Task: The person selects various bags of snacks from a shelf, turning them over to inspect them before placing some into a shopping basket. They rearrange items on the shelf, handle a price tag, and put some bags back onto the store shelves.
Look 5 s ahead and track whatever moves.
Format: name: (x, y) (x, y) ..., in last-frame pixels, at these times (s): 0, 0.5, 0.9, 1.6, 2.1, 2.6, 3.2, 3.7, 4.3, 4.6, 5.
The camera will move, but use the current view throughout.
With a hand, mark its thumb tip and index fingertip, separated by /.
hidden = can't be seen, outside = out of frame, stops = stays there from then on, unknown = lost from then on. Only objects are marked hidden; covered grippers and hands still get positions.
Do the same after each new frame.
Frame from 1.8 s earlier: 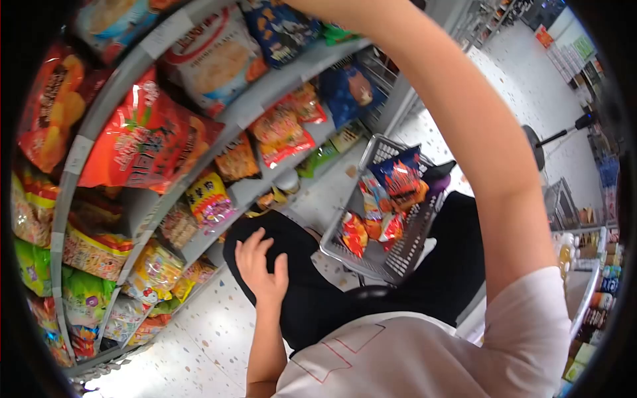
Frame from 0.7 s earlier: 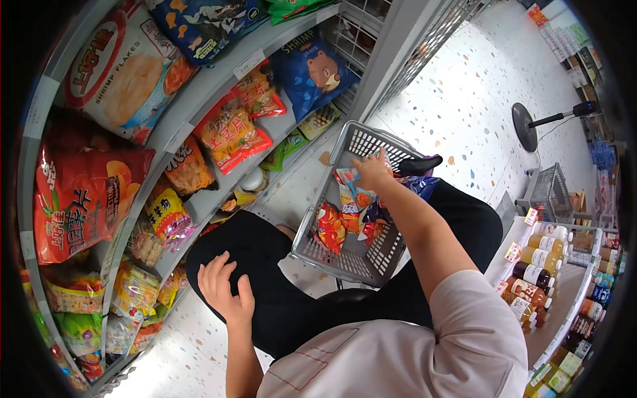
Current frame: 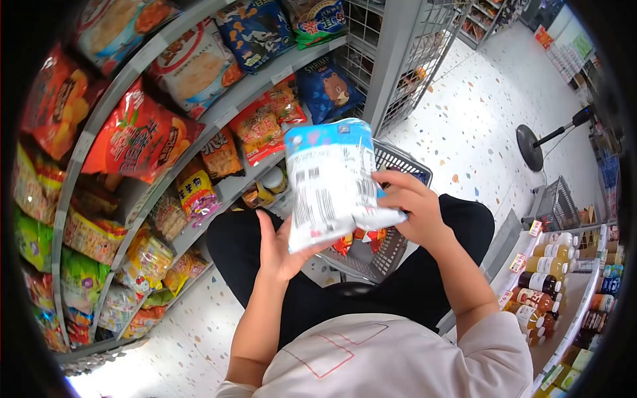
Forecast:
white and blue shrimp flakes bag: (333, 184) (305, 217) (321, 231) (318, 231) (374, 233) (381, 247) (328, 231) (334, 254) (330, 214) (327, 202) (352, 196)
left hand: (256, 210)/(314, 200) (248, 218)/(274, 200) (264, 212)/(294, 198) (239, 195)/(258, 192) (236, 198)/(255, 201) (307, 244)/(318, 236) (252, 219)/(262, 223) (261, 211)/(274, 202) (266, 237)/(278, 239) (341, 271)/(347, 268) (317, 254)/(329, 237)
right hand: (382, 212)/(382, 201) (402, 255)/(396, 249) (399, 250)/(393, 256) (399, 255)/(390, 264) (411, 261)/(413, 267) (468, 216)/(459, 231) (416, 251)/(422, 256) (399, 236)/(402, 242) (406, 205)/(394, 209) (404, 202)/(392, 205) (387, 223)/(388, 226)

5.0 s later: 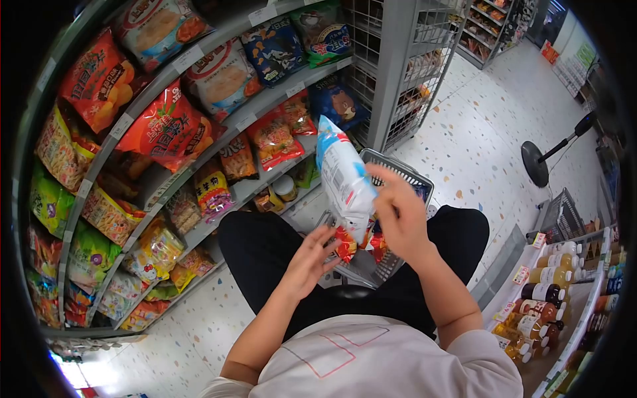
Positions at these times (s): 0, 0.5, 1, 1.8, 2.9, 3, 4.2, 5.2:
white and blue shrimp flakes bag: (345, 179) (295, 188) (253, 111) (157, 17) (158, 9) (165, 34) stops
dark blue potato chips bag with orange flames: (421, 192) (421, 192) (421, 192) (421, 192) (421, 192) (421, 192) (423, 190) (347, 178)
left hand: (316, 239)/(329, 229) (255, 204)/(298, 182) (243, 200)/(243, 174) (262, 221)/(249, 205) (147, 71)/(128, 43) (163, 74)/(138, 43) (355, 89)/(372, 47) (293, 214)/(309, 210)
right hand: (375, 203)/(376, 206) (342, 229)/(357, 175) (277, 122)/(277, 87) (168, 20)/(172, 6) outside outside (428, 171)/(429, 163) (402, 161)/(400, 161)

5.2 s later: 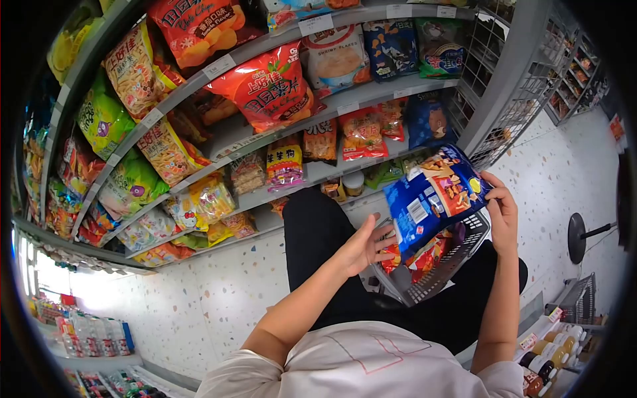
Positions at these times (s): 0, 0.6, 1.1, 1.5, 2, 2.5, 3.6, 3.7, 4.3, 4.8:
dark blue potato chips bag with orange flames: (436, 199) (415, 215) (420, 214) (419, 232) (406, 233) (399, 201) (412, 193) (420, 191) (489, 190) (518, 210)
left hand: (372, 214)/(382, 215) (368, 221)/(377, 215) (356, 225)/(371, 246) (365, 239)/(371, 233) (364, 241)/(375, 234) (374, 240)/(373, 219) (338, 239)/(344, 238) (345, 238)/(347, 239) (417, 214)/(422, 204) (337, 188)/(327, 175)
right hand: (489, 200)/(487, 200) (473, 203)/(471, 198) (471, 182)/(469, 190) (463, 196)/(462, 205) (475, 190)/(456, 186) (423, 217)/(436, 194) (415, 221)/(455, 180) (423, 220)/(461, 183) (500, 203)/(483, 184) (510, 208)/(502, 186)

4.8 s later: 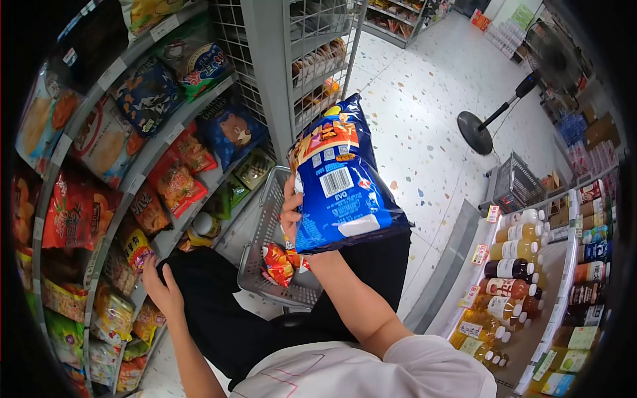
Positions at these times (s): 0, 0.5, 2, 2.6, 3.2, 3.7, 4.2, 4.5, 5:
dark blue potato chips bag with orange flames: (343, 179) (341, 182) (231, 244) (223, 250) (222, 250) (220, 248) (219, 246) (218, 246) (210, 253)
left hand: (162, 265)/(152, 256) (163, 267)/(154, 259) (116, 279)/(107, 277) (102, 272)/(97, 274) (106, 269)/(101, 273) (103, 271)/(102, 277) (105, 271)/(104, 279) stops
right hand: (328, 186)/(301, 170) (324, 191)/(298, 176) (236, 244)/(231, 247) (227, 245)/(221, 248) (225, 246)/(220, 248) unknown

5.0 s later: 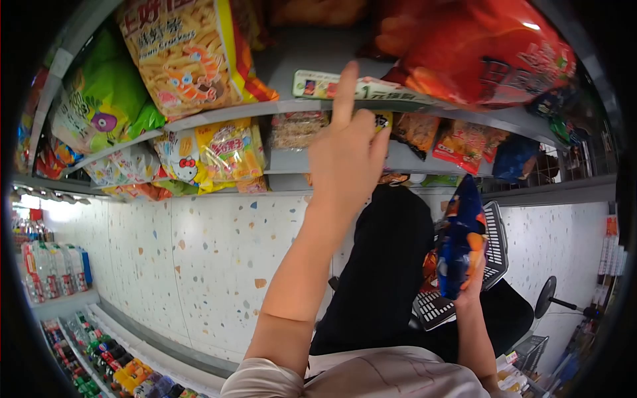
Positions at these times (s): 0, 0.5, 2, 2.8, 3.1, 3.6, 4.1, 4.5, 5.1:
dark blue potato chips bag with orange flames: (462, 239) (506, 242) (454, 339) (461, 320) (474, 338) (417, 248) (391, 233) (436, 277) (474, 279)
left hand: (380, 133)/(363, 143) (427, 186)/(411, 176) (514, 322)/(508, 315) (501, 313)/(502, 295) (402, 321)/(403, 294) (279, 311)/(285, 258) (327, 308)/(307, 240) (361, 274)/(363, 266) (423, 274)/(423, 254)
right hand: (480, 247)/(460, 238) (502, 269)/(534, 240) (440, 348)/(471, 302) (455, 341)/(486, 301) (478, 357)/(503, 314) (485, 278)/(463, 177) (445, 238)/(430, 160) (463, 296)/(462, 250) (467, 295)/(497, 271)

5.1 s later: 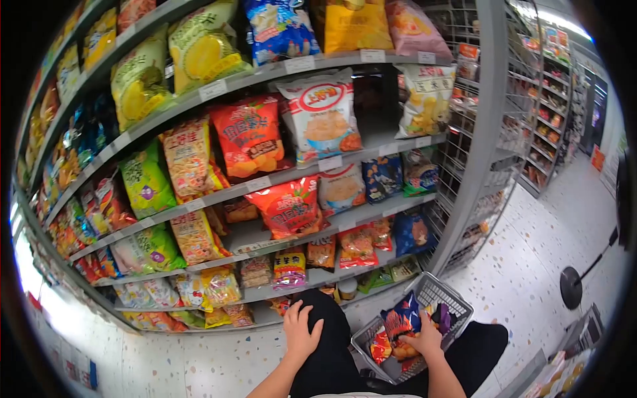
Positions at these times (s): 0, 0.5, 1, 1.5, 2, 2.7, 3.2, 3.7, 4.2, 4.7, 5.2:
dark blue potato chips bag with orange flames: (402, 326) (395, 342) (392, 344) (393, 349) (392, 345) (391, 342) (394, 317) (382, 310) stops
left hand: (320, 322)/(310, 307) (319, 309)/(311, 297) (311, 144)/(319, 120) (354, 125)/(354, 101) (359, 136)/(351, 122) (387, 219)/(398, 203) (336, 311)/(332, 304) unknown
right hand: (402, 340)/(424, 312) (398, 353)/(416, 327) (394, 359)/(410, 332) (392, 362)/(406, 339) (392, 359)/(404, 337) (393, 355)/(403, 331) (402, 328)/(414, 305) (394, 324)/(405, 299) (394, 326)/(403, 303) stops

